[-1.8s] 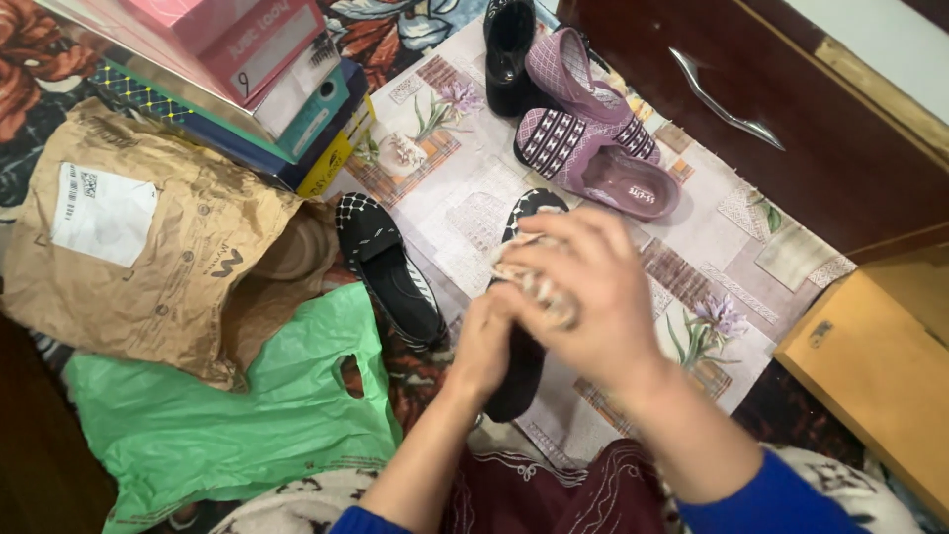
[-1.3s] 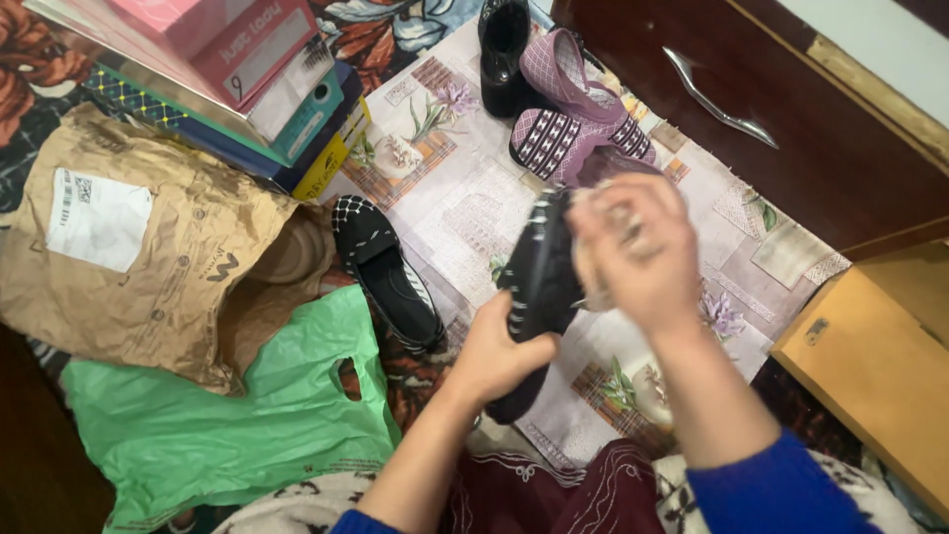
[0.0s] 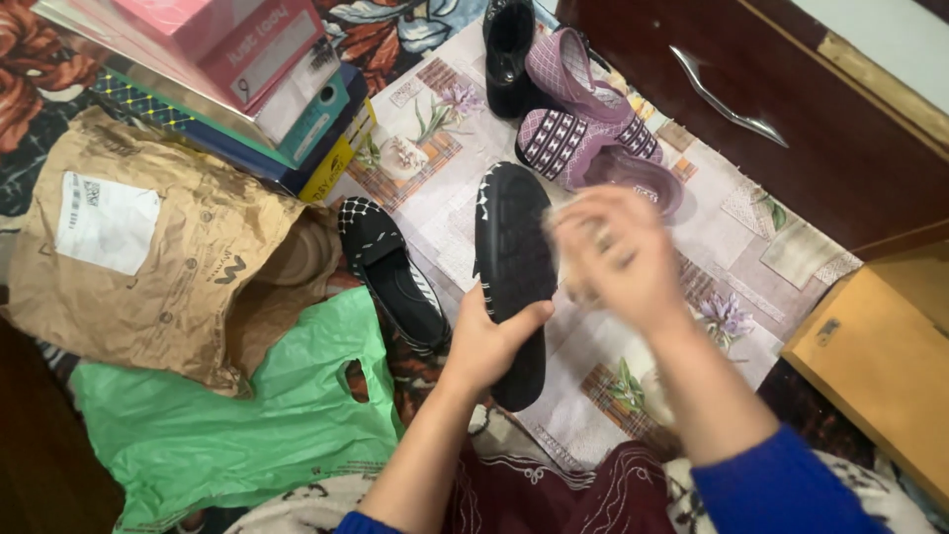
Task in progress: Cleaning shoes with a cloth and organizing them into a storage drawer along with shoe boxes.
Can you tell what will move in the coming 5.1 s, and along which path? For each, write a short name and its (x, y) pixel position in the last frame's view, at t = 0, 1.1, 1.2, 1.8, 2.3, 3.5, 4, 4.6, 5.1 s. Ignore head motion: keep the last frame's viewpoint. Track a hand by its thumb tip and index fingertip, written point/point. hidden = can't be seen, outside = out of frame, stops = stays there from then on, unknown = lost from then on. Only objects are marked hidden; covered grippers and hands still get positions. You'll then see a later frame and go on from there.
black flat shoe with white stitching: (515, 282) (495, 284) (494, 282) (490, 280) (469, 276) (430, 272) (409, 264) (403, 267) (387, 260)
orange and white striped cloth: (590, 249) (551, 278) (523, 292) (593, 251) (544, 284) (575, 339) (557, 356) stops
left hand: (544, 309)/(530, 292) (459, 257)/(505, 256) (461, 255)/(504, 253) (436, 255)/(520, 276) (410, 238)/(483, 236) (362, 260)/(452, 245) (352, 265)/(448, 247) (339, 270)/(442, 253) (335, 276)/(436, 254)
right hand: (564, 232)/(567, 217) (542, 243)/(550, 228) (490, 294)/(494, 278) (560, 239)/(568, 226) (517, 286)/(515, 269) (552, 349)/(543, 348) (522, 361)/(496, 343) (514, 353)/(508, 343) (510, 352)/(494, 341)

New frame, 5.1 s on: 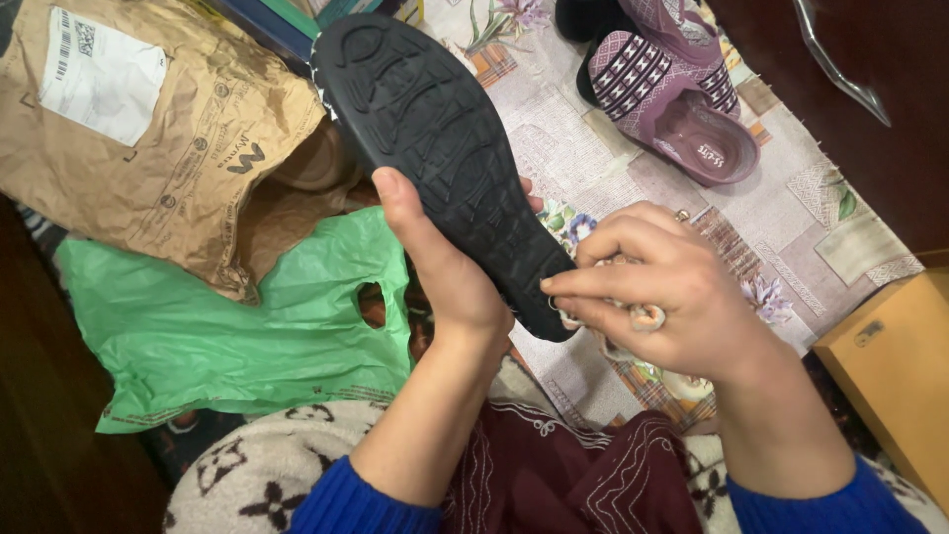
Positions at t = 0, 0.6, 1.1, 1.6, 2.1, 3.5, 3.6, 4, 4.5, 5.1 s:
black flat shoe with white stitching: (442, 174) (431, 170) (427, 164) (421, 164) (424, 163) (457, 181) (453, 178) (425, 158) stops
orange and white striped cloth: (618, 320) (610, 317) (611, 314) (604, 315) (602, 313) (654, 311) (651, 285) (631, 272) (586, 297) (592, 304)
left hand: (378, 182)/(500, 177) (375, 191)/(499, 178) (379, 197)/(506, 181) (373, 191)/(499, 177) (389, 199)/(498, 178) (357, 186)/(496, 169) (362, 187)/(492, 164) (371, 192)/(496, 170) (406, 196)/(503, 176) (392, 193)/(502, 180)
right hand: (563, 304)/(548, 290) (563, 297)/(552, 286) (567, 296)/(561, 287) (559, 294)/(549, 282) (561, 290)/(553, 283) (678, 241)/(681, 249) (645, 201)/(636, 227) (597, 291)/(627, 210) (557, 276)/(573, 269) (559, 284)/(594, 286)

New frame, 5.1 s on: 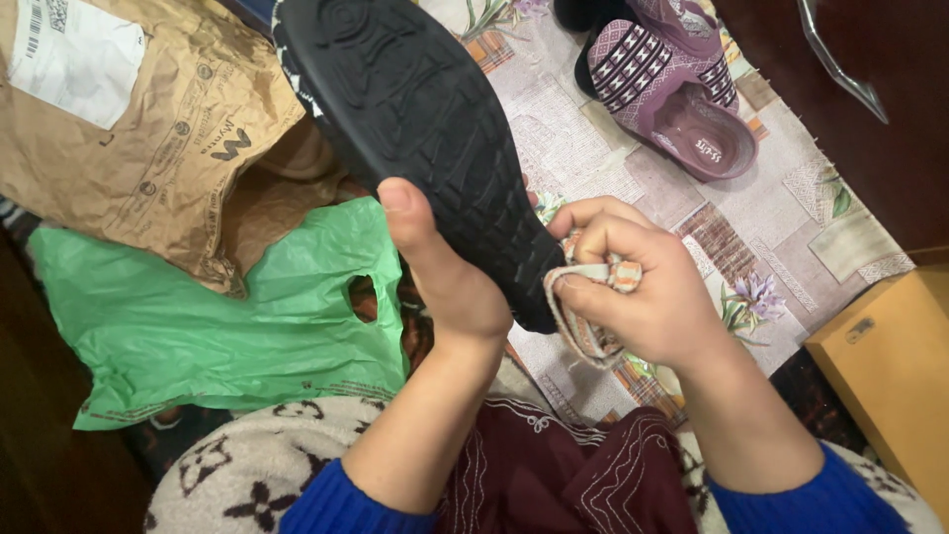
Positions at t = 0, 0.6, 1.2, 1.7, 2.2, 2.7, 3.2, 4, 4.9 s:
black flat shoe with white stitching: (421, 148) (431, 146) (427, 146) (436, 148) (436, 148) (435, 147) (440, 157) (449, 156) (461, 174)
orange and white striped cloth: (590, 306) (574, 298) (579, 294) (573, 294) (568, 283) (565, 277) (595, 288) (610, 248) (566, 268)
left hand: (386, 190)/(501, 177) (417, 183)/(478, 212) (394, 177)/(468, 128) (411, 178)/(503, 175) (419, 175)/(491, 165) (411, 168)/(500, 175) (387, 150)/(497, 160) (413, 157)/(512, 163) (391, 149)/(490, 155)
right hand: (557, 285)/(592, 287) (556, 282)/(579, 286) (551, 276)/(587, 279) (550, 281)/(585, 283) (540, 287)/(577, 279) (535, 264)/(571, 284) (570, 253)/(568, 243) (577, 228)/(591, 223) (530, 263)/(549, 257)

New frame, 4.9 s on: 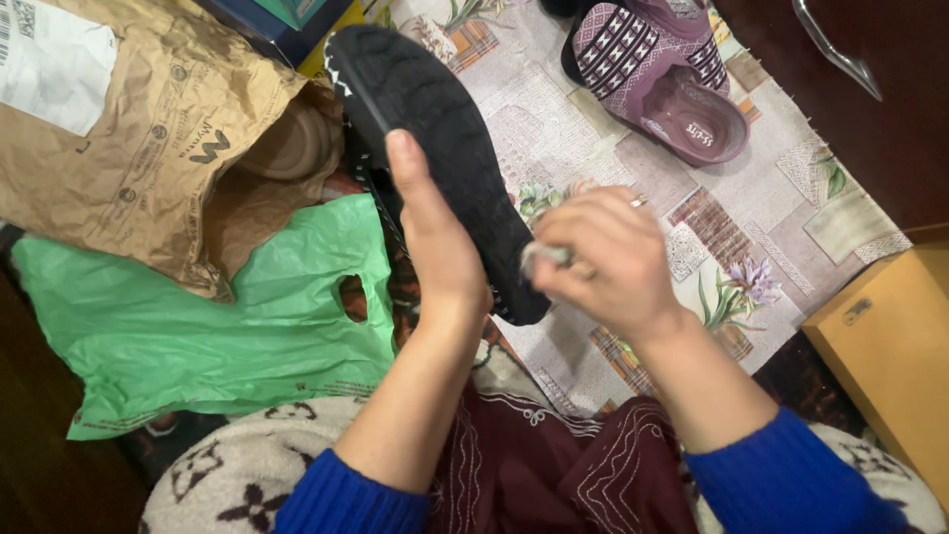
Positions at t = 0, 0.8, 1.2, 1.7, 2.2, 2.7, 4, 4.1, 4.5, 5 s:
black flat shoe with white stitching: (439, 171) (399, 131) (398, 129) (432, 129) (463, 125) (473, 121) (348, 74) (432, 92) (510, 117) (551, 22)
black flat shoe with white stitching: hidden hidden hidden (376, 180) (376, 180) (376, 180) (376, 180) (376, 180) (376, 180) (475, 169)
orange and white striped cloth: (552, 261) (577, 306) (569, 302) (564, 314) (563, 314) (567, 312) (729, 193) (739, 190) (708, 204) (697, 208)
left hand: (365, 148)/(468, 149) (399, 202)/(475, 160) (398, 202)/(473, 160) (477, 203)/(487, 170) (509, 220)/(511, 213) (522, 223)/(508, 207) (438, 131)/(328, 97) (468, 141)/(377, 103) (498, 155)/(417, 125) (451, 204)/(439, 222)
right hand: (515, 258)/(535, 251) (540, 282)/(545, 271) (526, 287)/(547, 275) (525, 277)/(540, 268) (532, 276)/(552, 269) (530, 277)/(548, 273) (752, 136)/(766, 130) (768, 129)/(785, 122) (720, 152)/(730, 145) (703, 165)/(713, 141)

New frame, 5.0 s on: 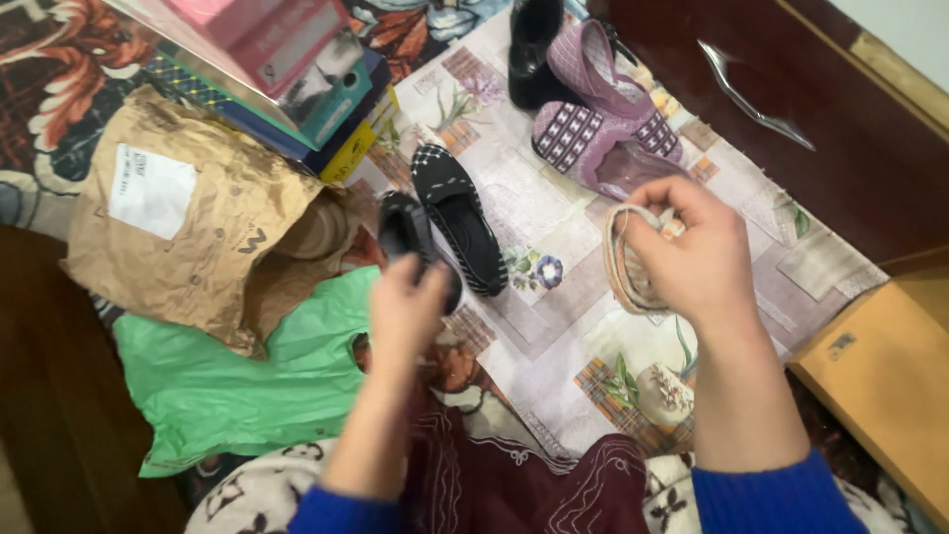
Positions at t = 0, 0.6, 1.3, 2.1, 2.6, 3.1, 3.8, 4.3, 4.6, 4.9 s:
black flat shoe with white stitching: (460, 217) (460, 217) (460, 217) (460, 217) (460, 217) (460, 217) (432, 210) (412, 249) (415, 261) (462, 269)
black flat shoe with white stitching: (415, 249) (468, 196) (487, 207) (450, 198) (414, 208) (404, 230) (362, 235) (381, 256) (366, 247) (427, 245)
orange and white striped cloth: (636, 260) (603, 271) (544, 316) (508, 338) (623, 295) (618, 301) stops
left hand: (440, 269)/(432, 285) (409, 257)/(419, 255) (440, 261)/(439, 280) (429, 252)/(429, 265) (459, 271)/(451, 272) (369, 306)/(350, 271) (360, 240)/(354, 246) (383, 279)/(386, 286) (379, 273)/(386, 254) (367, 269)/(361, 271)
right hand: (626, 225)/(629, 207) (603, 237)/(594, 229) (520, 321)/(496, 290) (496, 310)/(493, 306) (596, 271)/(594, 251) (501, 297)/(497, 245) (450, 338)/(450, 313) (431, 379)/(436, 327) (398, 378)/(446, 278) (437, 336)/(465, 255)

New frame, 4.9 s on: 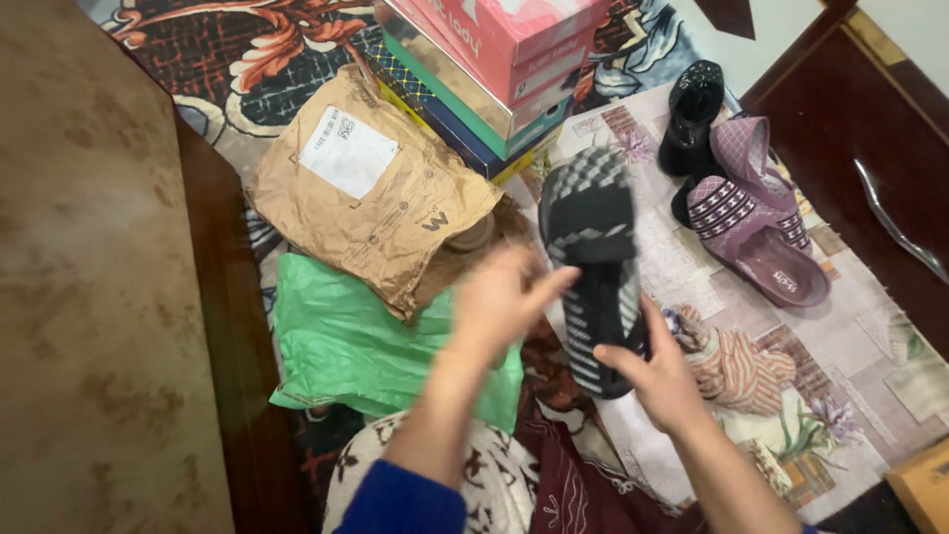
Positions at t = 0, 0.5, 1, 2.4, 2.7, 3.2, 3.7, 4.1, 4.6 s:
black flat shoe with white stitching: (629, 297) (524, 295) (473, 256) hidden hidden hidden hidden hidden hidden
black flat shoe with white stitching: (592, 267) (498, 318) (480, 284) hidden (429, 284) (583, 414) outside outside outside
brown paper bag with white label: (374, 190) (375, 181) (368, 173) (377, 191) (366, 184) (550, 265) outside outside outside
left hand: (580, 273)/(545, 273) (409, 252)/(403, 247) (422, 247)/(415, 236) (355, 216)/(337, 260) (362, 194)/(382, 234) (509, 299)/(533, 297) outside outside outside
right hand: (595, 349)/(627, 285) (564, 371)/(561, 298) (513, 321)/(511, 256) (488, 193)/(507, 207) (453, 195)/(462, 209) (733, 257)/(711, 284) outside outside outside

